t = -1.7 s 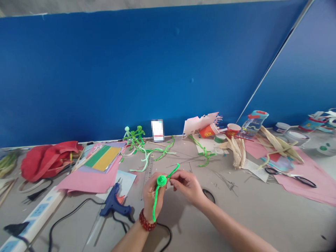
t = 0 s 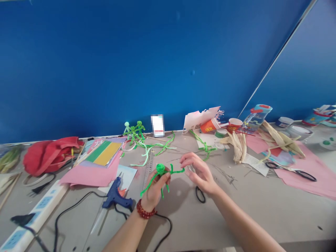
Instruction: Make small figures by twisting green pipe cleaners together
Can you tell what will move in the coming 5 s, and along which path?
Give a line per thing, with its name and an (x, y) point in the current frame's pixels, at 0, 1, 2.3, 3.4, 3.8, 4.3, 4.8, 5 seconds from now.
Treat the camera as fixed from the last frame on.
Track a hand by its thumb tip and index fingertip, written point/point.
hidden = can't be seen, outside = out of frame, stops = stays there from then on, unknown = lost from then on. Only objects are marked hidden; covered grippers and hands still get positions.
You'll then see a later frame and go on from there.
green pipe cleaner figure: (161, 174) (163, 176) (160, 175) (162, 175) (167, 182) (161, 175) stops
left hand: (169, 172)/(170, 174) (172, 175)/(172, 177) (167, 172)/(167, 176) (170, 173)/(170, 177) (172, 178)/(174, 181) (168, 173)/(168, 174) (170, 177)/(172, 178) (171, 176)/(172, 175)
right hand: (185, 170)/(181, 170) (176, 176)/(171, 174) (172, 174)/(175, 177) (174, 175)/(173, 172) (174, 173)/(180, 177) (177, 177)/(173, 173) (176, 180)/(173, 177) (178, 176)/(174, 175)

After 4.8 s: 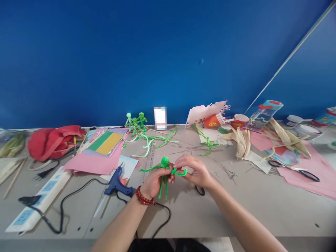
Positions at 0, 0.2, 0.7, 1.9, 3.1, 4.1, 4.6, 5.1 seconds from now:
left hand: (171, 170)/(172, 171) (172, 168)/(172, 168) (172, 167)/(171, 168) (169, 162)/(169, 164) (171, 164)/(170, 164) (172, 166)/(171, 169) (173, 166)/(172, 166) (170, 165)/(169, 167)
right hand: (177, 172)/(174, 170) (179, 169)/(175, 168) (177, 171)/(173, 167) (174, 167)/(174, 159) (175, 169)/(173, 165) (177, 170)/(176, 170) (177, 170)/(174, 168) (175, 166)/(174, 168)

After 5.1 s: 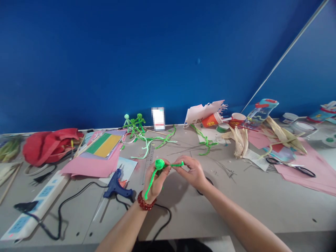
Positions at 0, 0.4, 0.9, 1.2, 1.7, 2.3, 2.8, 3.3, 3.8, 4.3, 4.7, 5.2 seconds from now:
left hand: (170, 166)/(169, 168) (168, 167)/(169, 169) (168, 165)/(167, 168) (171, 165)/(169, 167) (171, 165)/(170, 168) (172, 166)/(171, 167) (170, 165)/(169, 163) (166, 163)/(166, 159) (166, 164)/(165, 164) unknown
right hand: (174, 166)/(174, 169) (172, 167)/(174, 169) (174, 167)/(174, 161) (175, 168)/(171, 167) (177, 168)/(173, 169) (177, 166)/(175, 171) (176, 166)/(175, 161) (180, 162)/(178, 164) (175, 164)/(175, 167) (175, 165)/(174, 168) (175, 167)/(173, 169) (178, 165)/(177, 161)

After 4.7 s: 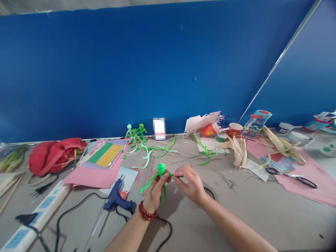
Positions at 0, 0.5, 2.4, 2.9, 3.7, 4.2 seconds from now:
green pipe cleaner figure: (161, 174) (158, 175) (150, 174) (152, 175) (163, 179) (165, 179)
short green pipe cleaner piece: hidden hidden hidden (150, 139) (179, 178) (182, 181)
left hand: (167, 174)/(168, 175) (169, 174)/(168, 175) (159, 169)/(160, 173) (162, 170)/(162, 173) (173, 179)/(172, 179) (176, 182)/(175, 181)
right hand: (175, 177)/(174, 179) (178, 175)/(177, 171) (146, 148)/(147, 144) (149, 141)/(150, 141) (182, 175)/(181, 177) (184, 181)/(184, 183)

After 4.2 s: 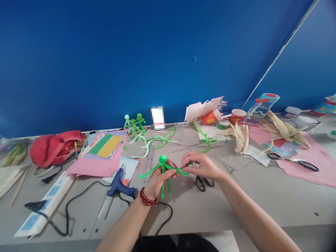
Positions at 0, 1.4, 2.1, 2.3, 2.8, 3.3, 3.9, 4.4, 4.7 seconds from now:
short green pipe cleaner piece: (181, 168) (174, 168) (177, 170) (177, 169) (175, 167) (180, 169) (175, 165) (177, 170) (181, 166)
left hand: (175, 169)/(174, 169) (172, 167)/(171, 167) (171, 166)/(171, 164) (171, 165)/(171, 167) (170, 163)/(170, 169) (174, 168)/(173, 172) (172, 166)/(172, 169) (175, 168)/(174, 172) (174, 171)/(175, 175)
right hand: (183, 169)/(183, 170) (177, 169)/(174, 169) (176, 164)/(177, 168) (176, 165)/(177, 168) (178, 167)/(177, 167) (181, 170)/(178, 171) (176, 168)/(177, 167) (176, 166)/(178, 167) (182, 157)/(184, 159)

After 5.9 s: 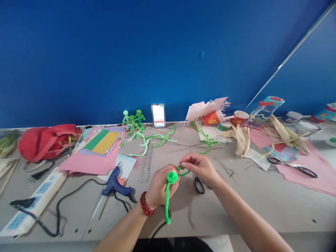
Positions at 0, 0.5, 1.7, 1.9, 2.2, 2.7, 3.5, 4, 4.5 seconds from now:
green pipe cleaner figure: (172, 181) (171, 181) (163, 175) (164, 174) stops
short green pipe cleaner piece: (180, 168) (180, 169) (179, 168) (180, 167) (181, 167) (180, 174) (183, 178) (184, 181) (186, 177)
left hand: (178, 177)/(181, 182) (179, 179)/(182, 182) (175, 175)/(177, 181) (175, 174)/(177, 177) (173, 172)/(175, 173) (174, 171)/(174, 175) (174, 172)/(175, 176) (174, 171)/(174, 176) (176, 173)/(175, 172)
right hand: (182, 164)/(181, 163) (182, 165)/(181, 164) (182, 169)/(181, 167) (182, 166)/(182, 166) (182, 170)/(181, 168) (181, 176)/(180, 174) (181, 174)/(182, 173) (180, 176)/(179, 170) (183, 171)/(179, 164)

